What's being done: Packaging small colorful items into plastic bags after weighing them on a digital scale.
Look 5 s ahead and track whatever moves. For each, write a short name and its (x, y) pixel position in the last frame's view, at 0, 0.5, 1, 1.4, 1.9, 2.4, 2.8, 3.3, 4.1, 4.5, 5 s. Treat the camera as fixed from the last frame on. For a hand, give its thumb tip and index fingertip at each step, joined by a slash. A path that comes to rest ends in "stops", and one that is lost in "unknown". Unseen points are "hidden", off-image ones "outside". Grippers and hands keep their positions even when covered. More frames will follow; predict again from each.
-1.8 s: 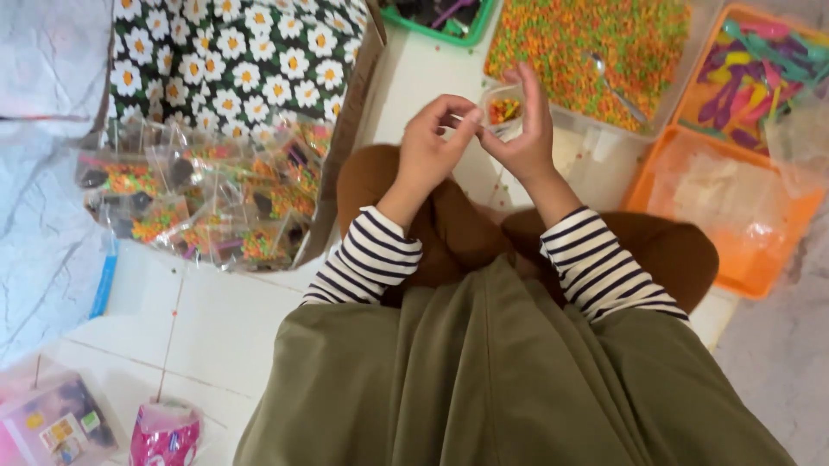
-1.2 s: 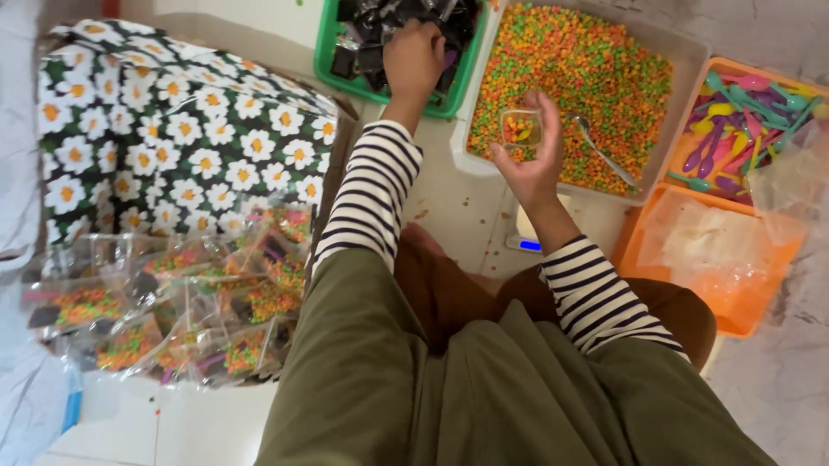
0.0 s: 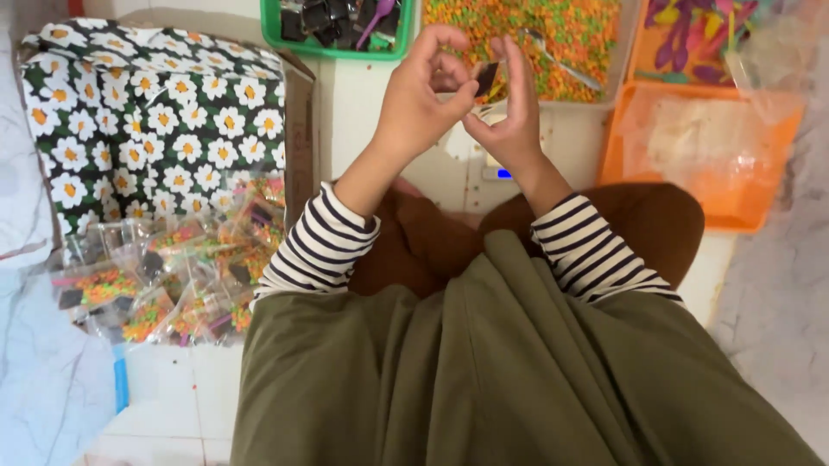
clear bag of colorful cereal: (490, 98) (548, 194) (539, 212) (561, 225) (542, 235) (540, 261) (542, 263) (539, 272) (539, 256) (541, 263) (545, 267)
small dark sachet: (486, 79) (520, 153) (548, 214) (582, 243) (569, 250) (581, 280) (576, 286) (575, 284) (572, 280) (572, 293) (577, 294)
left hand: (469, 92)/(465, 45) (553, 211)/(574, 201) (533, 210)/(549, 162) (575, 257)/(569, 192) (553, 264)/(563, 235) (569, 280)/(575, 264) (571, 280)/(572, 271) (566, 285)/(564, 282) (555, 285)/(558, 264) (556, 284)/(560, 257) (564, 288)/(569, 260)
right hand: (464, 105)/(509, 41) (521, 208)/(588, 177) (523, 244)/(577, 212) (534, 247)/(615, 216) (577, 258)/(605, 228) (583, 253)/(589, 245) (574, 258)/(584, 257) (568, 268)/(578, 271) (587, 265)/(586, 249) (584, 283)/(595, 274) (593, 297)/(591, 291)

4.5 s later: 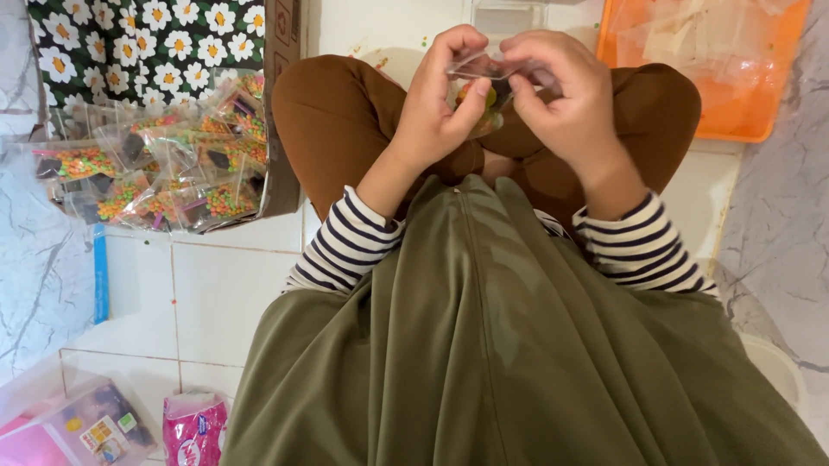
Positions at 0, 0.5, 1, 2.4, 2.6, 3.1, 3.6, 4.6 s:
clear bag of colorful cereal: (482, 95) (487, 99) (488, 94) (254, 80) hidden hidden hidden hidden
left hand: (486, 89)/(481, 40) (495, 94)/(491, 44) (494, 78)/(492, 52) (239, 78)/(225, 76) (186, 113)/(173, 112) (109, 149)/(93, 150) (166, 49)/(141, 39) (400, 50)/(398, 37)
right hand: (513, 84)/(514, 50) (520, 93)/(517, 86) (514, 74)/(519, 55) (541, 87)/(542, 71) (521, 104)/(522, 92) (515, 100)/(517, 91) (465, 97)/(460, 85) (672, 78)/(687, 40)

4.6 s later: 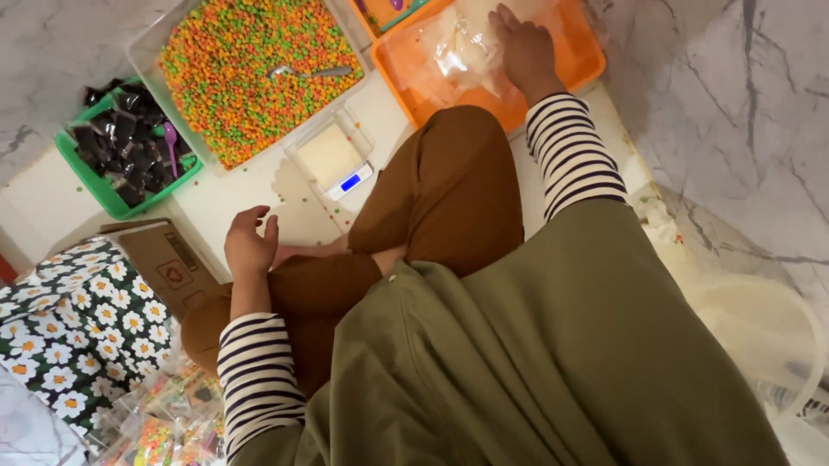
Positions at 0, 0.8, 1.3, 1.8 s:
empty clear plastic bag: hidden hidden (498, 39) (452, 59)
left hand: (274, 220)/(266, 211) (272, 223)/(265, 212) (271, 223)/(264, 212) (332, 194)/(324, 181)
right hand: (513, 48)/(497, 14) (502, 64)/(505, 53) (510, 66)/(512, 67) (481, 63)/(484, 49)

